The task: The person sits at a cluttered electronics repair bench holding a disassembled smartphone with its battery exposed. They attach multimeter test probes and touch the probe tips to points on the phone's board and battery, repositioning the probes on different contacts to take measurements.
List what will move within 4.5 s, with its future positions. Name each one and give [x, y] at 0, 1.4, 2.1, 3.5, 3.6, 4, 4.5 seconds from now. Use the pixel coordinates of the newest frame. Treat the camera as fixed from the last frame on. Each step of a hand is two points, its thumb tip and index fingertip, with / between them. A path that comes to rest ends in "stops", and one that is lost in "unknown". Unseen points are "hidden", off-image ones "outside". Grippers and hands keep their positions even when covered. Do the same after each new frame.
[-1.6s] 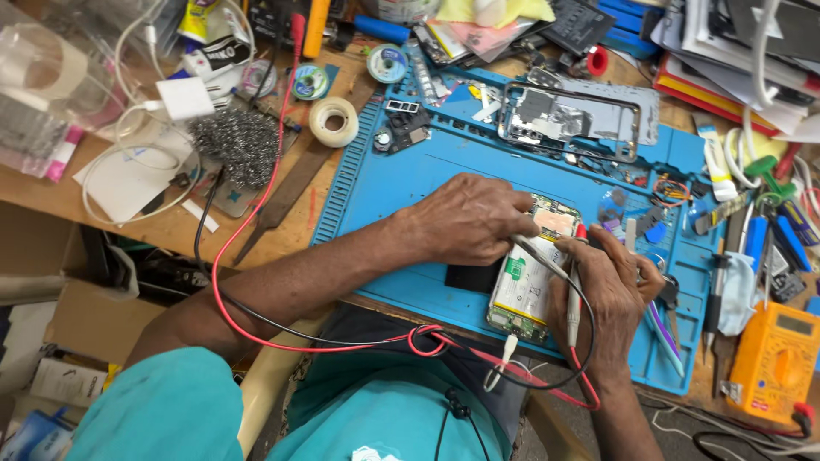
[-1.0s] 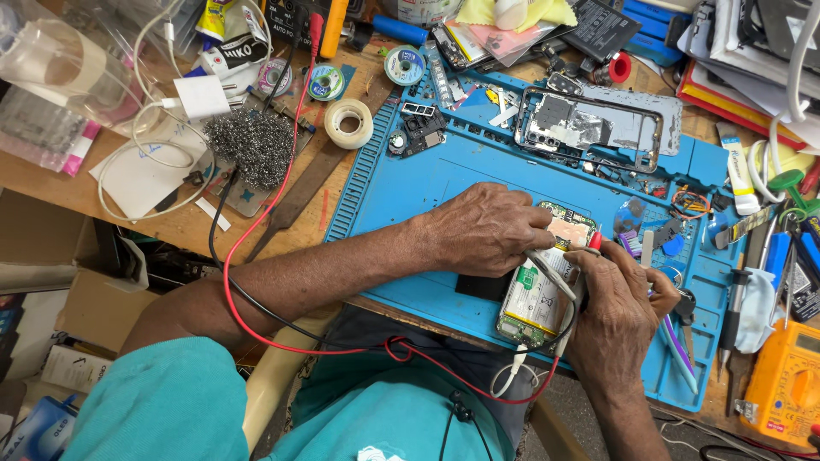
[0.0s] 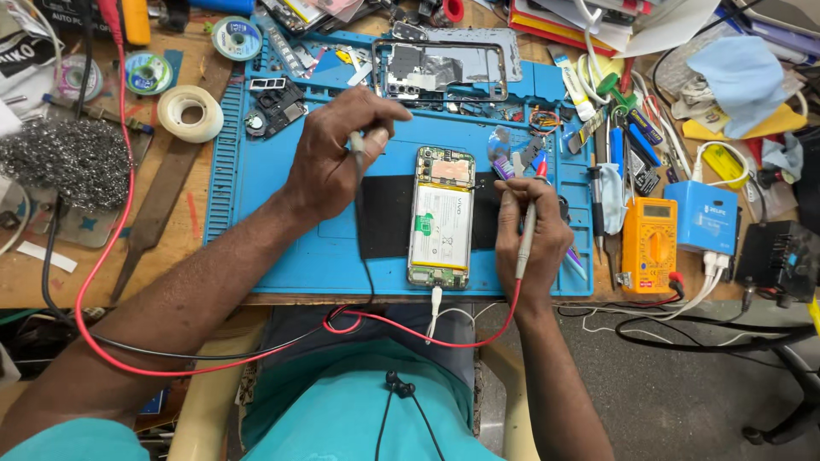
red multimeter probe: [527, 233] [531, 224] [538, 220] [477, 234] [476, 235] [465, 238] [464, 237]
black multimeter probe: [357, 151] [424, 224] [447, 237] [393, 172] stops
left hand: [388, 136]/[405, 123] [438, 194]/[449, 176] [448, 208]/[460, 186] [414, 133]/[405, 128] [411, 131]/[401, 125] stops
right hand: [509, 192]/[513, 186] [510, 194]/[519, 181] [514, 194]/[524, 180] [467, 211]/[460, 195] [467, 212]/[457, 193] [458, 210]/[448, 189] [450, 210]/[448, 196]

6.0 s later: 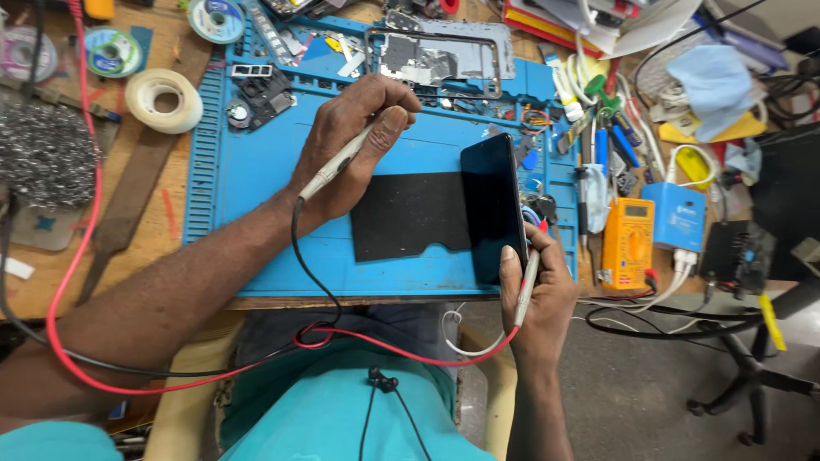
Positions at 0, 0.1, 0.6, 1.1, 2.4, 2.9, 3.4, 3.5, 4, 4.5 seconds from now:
disassembled smartphone: [493, 211] [498, 208] [464, 187] [437, 185] [441, 187] [445, 195] [418, 202] [423, 208] [320, 151] [450, 179]
red multimeter probe: [529, 279] [538, 271] [513, 263] [502, 271] [510, 272] [497, 291] [471, 295] [475, 296] [415, 336] hidden
black multimeter probe: [338, 160] [341, 163] [370, 170] [357, 170] [348, 168] hidden hidden hidden hidden hidden
left hand: [402, 117]/[410, 115] [409, 122]/[413, 120] [438, 175]/[450, 161] [426, 174]/[433, 168] [423, 160]/[421, 158] unknown
right hand: [507, 250]/[518, 228] [514, 246]/[526, 224] [481, 235]/[488, 205] [478, 245]/[479, 221] [489, 251]/[485, 226] [483, 268]/[487, 242] [452, 274]/[472, 246] [452, 274]/[469, 248] [391, 302]/[411, 268] [471, 237]/[489, 195]

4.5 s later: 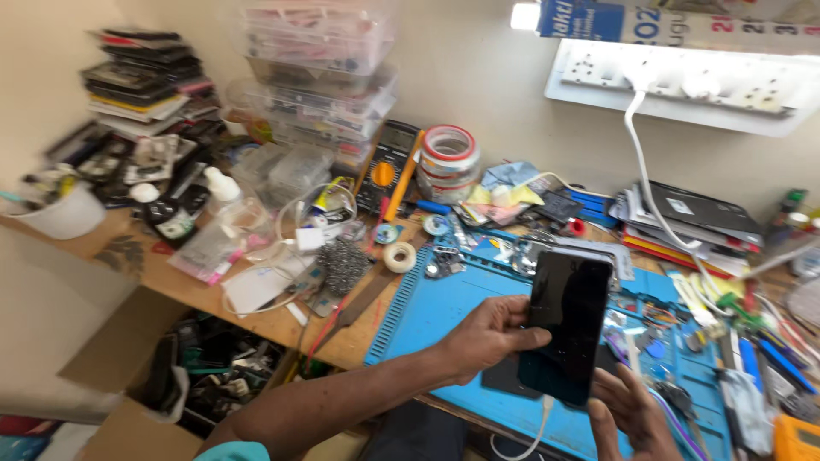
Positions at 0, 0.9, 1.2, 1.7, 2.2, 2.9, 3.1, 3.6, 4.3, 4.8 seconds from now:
disassembled smartphone: [564, 327] [563, 354] [542, 362] [544, 377] [539, 383] [538, 377] [543, 372] [552, 372] stops
left hand: [544, 337]/[558, 317] [561, 380]/[564, 337] [520, 335]/[566, 344] [544, 351]/[550, 345] [544, 354]/[543, 351] [541, 349]/[546, 344] [542, 345]/[544, 326] [300, 378]/[298, 387] [382, 373]/[380, 369] [306, 429]/[312, 440]
right hand: [588, 398]/[608, 364] [555, 420]/[579, 392] [598, 377]/[605, 353] [567, 355]/[570, 336] [561, 358]/[564, 342] [566, 369]/[570, 345] [563, 394]/[570, 363] [571, 390]/[584, 370] [612, 449]/[625, 425] [528, 453]/[519, 421]

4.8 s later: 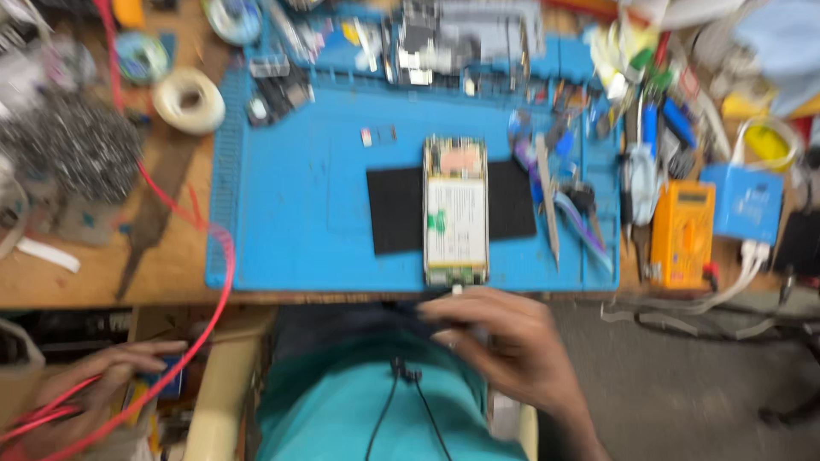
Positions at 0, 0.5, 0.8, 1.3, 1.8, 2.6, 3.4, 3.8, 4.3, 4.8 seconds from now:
red multimeter probe: hidden [62, 382] [303, 380] [225, 378] [335, 250] [313, 216] [319, 212] [328, 215] [328, 217] [199, 320]
black multimeter probe: hidden hidden [328, 384] [319, 434] [517, 229] [466, 226] [463, 208] [482, 232] [478, 252] [477, 255]
left hand: [174, 376]/[193, 376] [12, 414]/[84, 369] [197, 380]/[195, 304] [289, 342]/[288, 328] [361, 250]/[367, 234] [358, 223]/[366, 202] [362, 222]/[370, 202] [366, 220]/[376, 203] [367, 221]/[376, 202] [148, 244]/[60, 173]
right hand: [442, 340]/[427, 312] [260, 430]/[242, 407] [309, 387]/[306, 365] [340, 387]/[320, 358] [506, 188]/[509, 154] [489, 208]/[466, 155] [485, 199]/[458, 153] [503, 212]/[480, 168] [499, 234]/[476, 186] [499, 232]/[478, 185]

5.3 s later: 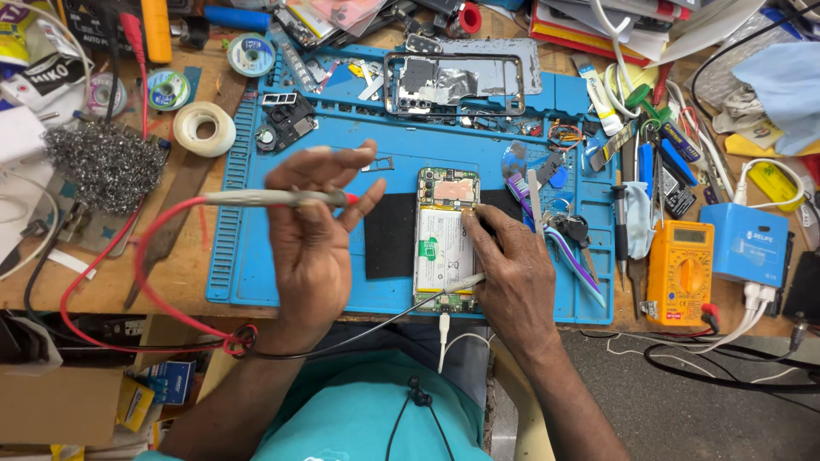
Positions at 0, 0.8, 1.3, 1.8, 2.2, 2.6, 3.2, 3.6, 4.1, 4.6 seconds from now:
red multimeter probe: [279, 199] [355, 214] [344, 218] [340, 218] [331, 210] [330, 211] [335, 209] [345, 210] [227, 231] [363, 173]
black multimeter probe: [466, 283] [465, 279] [458, 267] [471, 265] [450, 246] [432, 253] [459, 268] [476, 272] [594, 299] [566, 264]
left hand: [311, 203]/[321, 165] [380, 214]/[394, 178] [371, 216]/[384, 181] [366, 214]/[379, 179] [354, 210]/[369, 172] [351, 214]/[366, 178] [359, 212]/[374, 176] [377, 217]/[382, 178] [290, 141]/[277, 129] [413, 193]/[413, 178]
right hand: [486, 260]/[466, 214] [482, 249]/[466, 205] [484, 247]/[460, 208] [483, 233]/[465, 199] [472, 226]/[447, 180] [458, 240]/[433, 181] [476, 247]/[448, 208] [495, 248]/[477, 205] [606, 276]/[583, 232] [561, 245]/[521, 237]

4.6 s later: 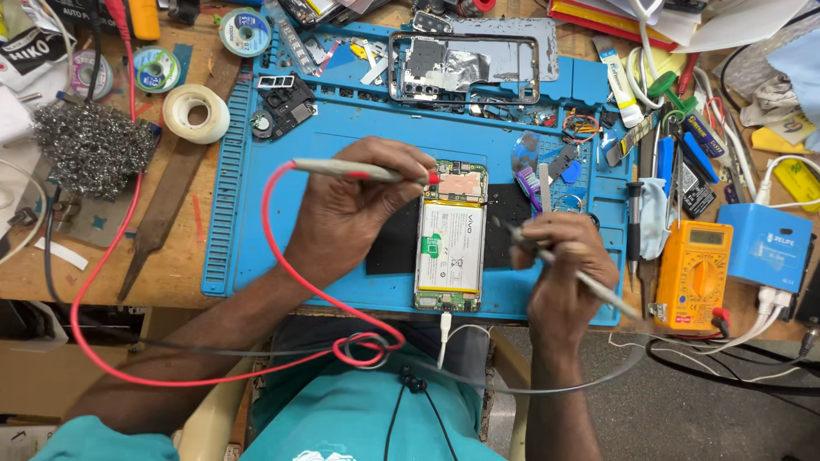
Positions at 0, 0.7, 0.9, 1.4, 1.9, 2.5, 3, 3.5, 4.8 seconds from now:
red multimeter probe: [363, 172] [415, 178] [419, 180] [422, 183] [425, 185] stops
black multimeter probe: [577, 273] [532, 240] stops
left hand: [417, 193]/[416, 178] [449, 197]/[446, 181] [451, 199]/[449, 184] [453, 202]/[453, 184] [453, 204]/[453, 185] [452, 205]/[452, 187] [451, 207]/[445, 188] stops
right hand: [573, 254]/[529, 240] [492, 220]/[499, 206] [489, 220]/[497, 206] [486, 221]/[494, 207] [487, 221]/[495, 207] [486, 220]/[495, 205] [483, 219]/[492, 204] stops

